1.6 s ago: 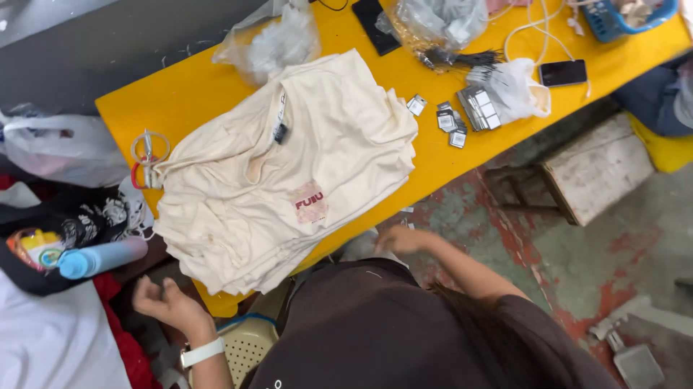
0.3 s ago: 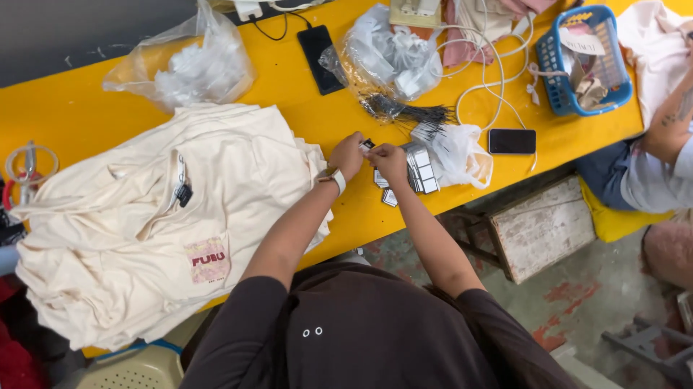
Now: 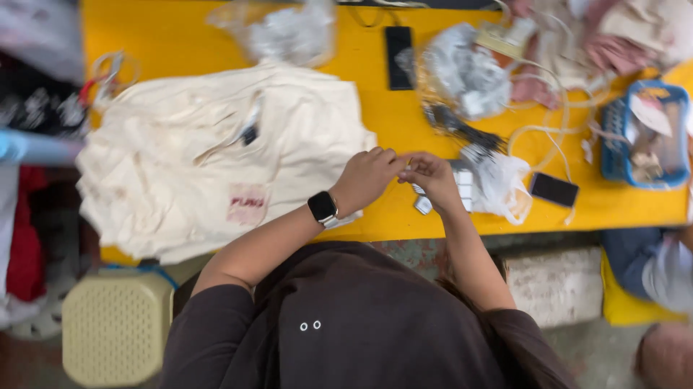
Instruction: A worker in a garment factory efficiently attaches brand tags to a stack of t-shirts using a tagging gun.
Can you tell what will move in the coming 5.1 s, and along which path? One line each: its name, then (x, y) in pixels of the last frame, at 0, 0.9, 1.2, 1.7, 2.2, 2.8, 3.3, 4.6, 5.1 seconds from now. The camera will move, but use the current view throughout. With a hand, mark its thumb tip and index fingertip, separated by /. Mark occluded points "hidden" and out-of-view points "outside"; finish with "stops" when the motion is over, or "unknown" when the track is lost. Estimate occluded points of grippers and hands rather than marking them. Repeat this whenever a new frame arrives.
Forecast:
set of black and white hang tags: (390, 154) (240, 179) (243, 185) (243, 185) (243, 185) (247, 187) (233, 172) (209, 174) (209, 175)
thin black tag string: hidden hidden (258, 132) (262, 195) (279, 190) hidden hidden (208, 139) (207, 140)
left hand: (392, 168)/(399, 167) (240, 160)/(236, 144) (245, 139)/(246, 141) (243, 136)/(240, 140) (241, 138)/(240, 140) (294, 187)/(294, 188) (239, 145)/(238, 142) (202, 142)/(203, 144) (202, 144)/(203, 146)
right hand: (397, 174)/(401, 158) (267, 126)/(268, 120) (268, 132)/(254, 128) (255, 135)/(239, 124) (262, 142)/(258, 126) (238, 149)/(234, 138) (214, 125)/(210, 121) (216, 140)/(216, 132) (216, 141)/(216, 132)

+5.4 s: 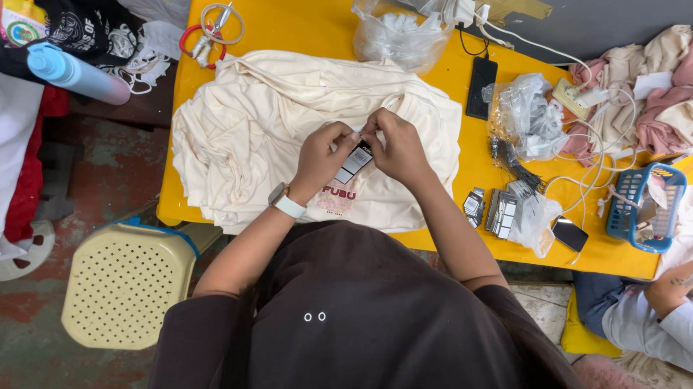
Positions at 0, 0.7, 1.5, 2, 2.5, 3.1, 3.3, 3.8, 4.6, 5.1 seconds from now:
cream FUBU t-shirt: (312, 140) (327, 143) (354, 180) (250, 347) (55, 322) (125, 257) stops
left hand: (356, 135)/(355, 139) (249, 163)/(239, 178) (175, 313)/(138, 330) outside outside (199, 334)/(197, 328) (196, 268)/(198, 259) (276, 191)/(269, 183) (455, 205)/(445, 205) (453, 203)/(445, 205)
right hand: (365, 136)/(371, 132) (484, 171)/(483, 169) (555, 190)/(589, 154) (295, 230)/(293, 227) (75, 219)/(40, 208) (263, 283)/(256, 276) (301, 278)/(298, 272) (462, 216)/(472, 212) (519, 223)/(525, 223) (520, 221)/(524, 222)

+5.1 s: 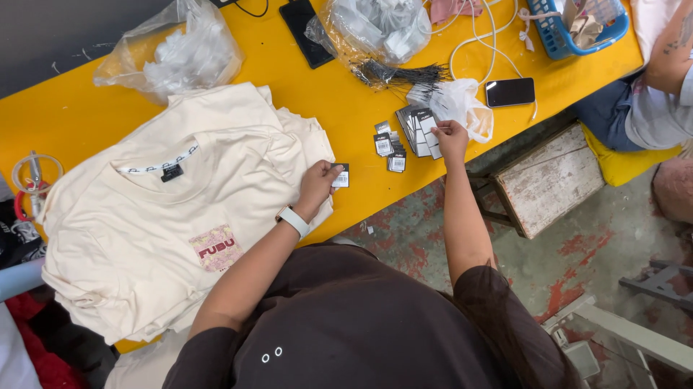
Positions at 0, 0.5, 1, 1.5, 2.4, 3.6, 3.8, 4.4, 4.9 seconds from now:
small barcode tag: (340, 175) (354, 149) (317, 145) (292, 148) (177, 213) hidden hidden hidden hidden
long black and white hang tag: (432, 137) (359, 168) (312, 168) (281, 178) hidden outside hidden hidden hidden
thin black tag string: hidden hidden hidden hidden (198, 197) (185, 223) (182, 219) (174, 205) (177, 206)
left hand: (341, 168)/(337, 173) (352, 148)/(349, 149) (314, 145)/(309, 127) (292, 146)/(283, 129) (194, 210)/(189, 203) (161, 245)/(169, 239) (177, 234)/(173, 224) (170, 212)/(163, 209) (164, 216)/(170, 214)
right hand: (431, 127)/(437, 124) (401, 123)/(407, 110) (447, 74)/(451, 70) (381, 75)/(381, 65) (204, 200)/(203, 199) (189, 221)/(181, 217) (200, 180)/(198, 179) (172, 201)/(180, 198) (183, 203)/(187, 204)

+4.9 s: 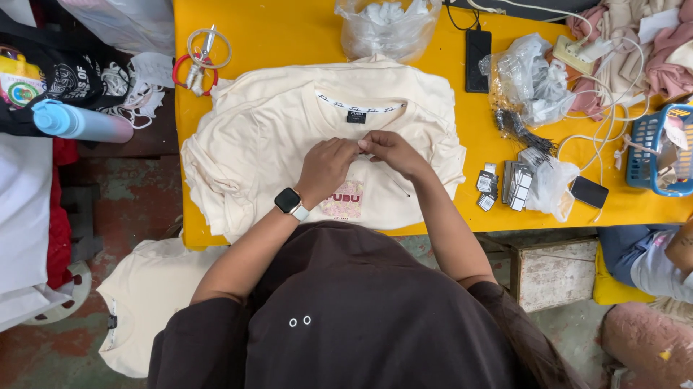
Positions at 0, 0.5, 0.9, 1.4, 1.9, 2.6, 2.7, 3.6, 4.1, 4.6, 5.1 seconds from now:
small barcode tag: hidden hidden (350, 140) (360, 168) (360, 168) (360, 168) (360, 168) (355, 146) (345, 144) (345, 147) (345, 152)
long black and white hang tag: hidden hidden (335, 148) (349, 155) (349, 155) (349, 155) (349, 155) (330, 163) (324, 156) (329, 158) (327, 167)
thin black tag string: (360, 148) (364, 132) (367, 119) hidden hidden hidden hidden (346, 104) (350, 112) (348, 116) hidden
left hand: (354, 152)/(358, 153) (353, 153)/(357, 146) (344, 143)/(344, 132) (355, 117)/(357, 118) (355, 116)/(356, 119) (354, 127)/(359, 123) (357, 154)/(361, 153) (358, 129)/(357, 121) (339, 116)/(344, 114) (341, 117)/(350, 119) (343, 134)/(350, 136)
right hand: (359, 148)/(357, 149) (373, 121)/(373, 119) (377, 121)/(373, 113) (378, 123)/(375, 117) (372, 122)/(371, 115) (366, 124)/(367, 112) (364, 131)/(363, 111) (342, 99)/(342, 92) (356, 114)/(356, 107) (352, 116)/(353, 111) (349, 132)/(349, 131)

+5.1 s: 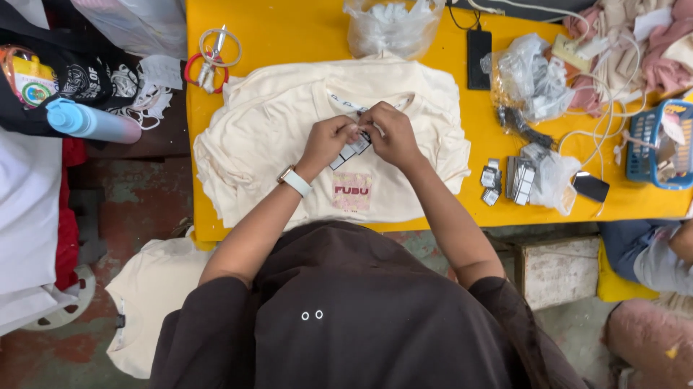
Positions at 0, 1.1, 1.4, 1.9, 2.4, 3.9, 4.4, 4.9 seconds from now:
cream FUBU t-shirt: (334, 146) (352, 186) (290, 322) outside (103, 379) (174, 290) stops
small barcode tag: (358, 144) (384, 199) hidden hidden hidden (501, 184) (481, 187) (470, 177)
long black and white hang tag: (346, 153) (382, 233) hidden hidden hidden (537, 191) (537, 191) (528, 193)
left hand: (354, 128)/(361, 130) (244, 262)/(225, 271) outside outside outside (351, 182)/(345, 175) (474, 183)/(470, 186) (462, 175)/(458, 175)
right hand: (361, 125)/(362, 124) (496, 191)/(498, 194) (457, 180)/(447, 180) (286, 293)/(278, 286) (106, 251)/(85, 256) (485, 188)/(501, 180) (484, 200)/(490, 199) (534, 182)/(539, 184)

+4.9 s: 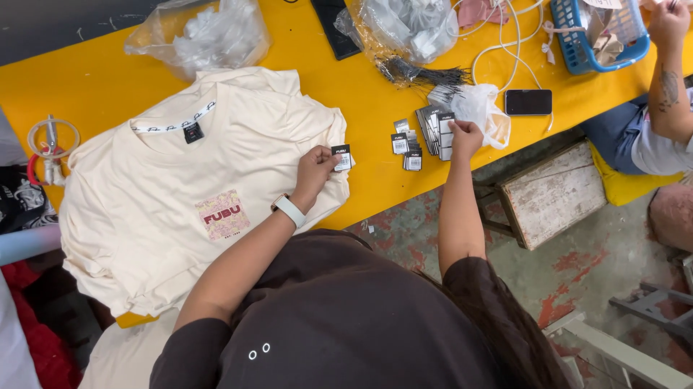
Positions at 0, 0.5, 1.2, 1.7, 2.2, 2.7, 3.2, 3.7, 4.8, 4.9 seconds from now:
small barcode tag: (341, 158) (380, 150) (330, 139) (314, 142) (265, 171) (216, 184) (196, 187) hidden (222, 167) (222, 167)
long black and white hang tag: (446, 136) (394, 149) (323, 160) (310, 169) (263, 195) (227, 198) (193, 201) (149, 207) (210, 183) (210, 183)
thin black tag string: hidden hidden (463, 75) (390, 109) (267, 167) (214, 185) (187, 182) (207, 180) (234, 188) (236, 186)
left hand: (340, 156)/(336, 157) (378, 148)/(375, 146) (327, 141)/(320, 123) (307, 145)/(299, 140) (256, 175)/(251, 171) (204, 195)/(202, 193) (177, 192)/(176, 190) (187, 190)/(192, 190) (185, 132)/(186, 134) (186, 132)/(187, 136)
right hand: (449, 121)/(455, 122) (403, 131)/(406, 115) (468, 79)/(472, 75) (399, 70)/(401, 71) (272, 169)/(269, 169) (223, 188)/(220, 189) (197, 185)/(191, 185) (212, 183)/(200, 172) (206, 128)/(192, 122) (203, 129)/(188, 122)

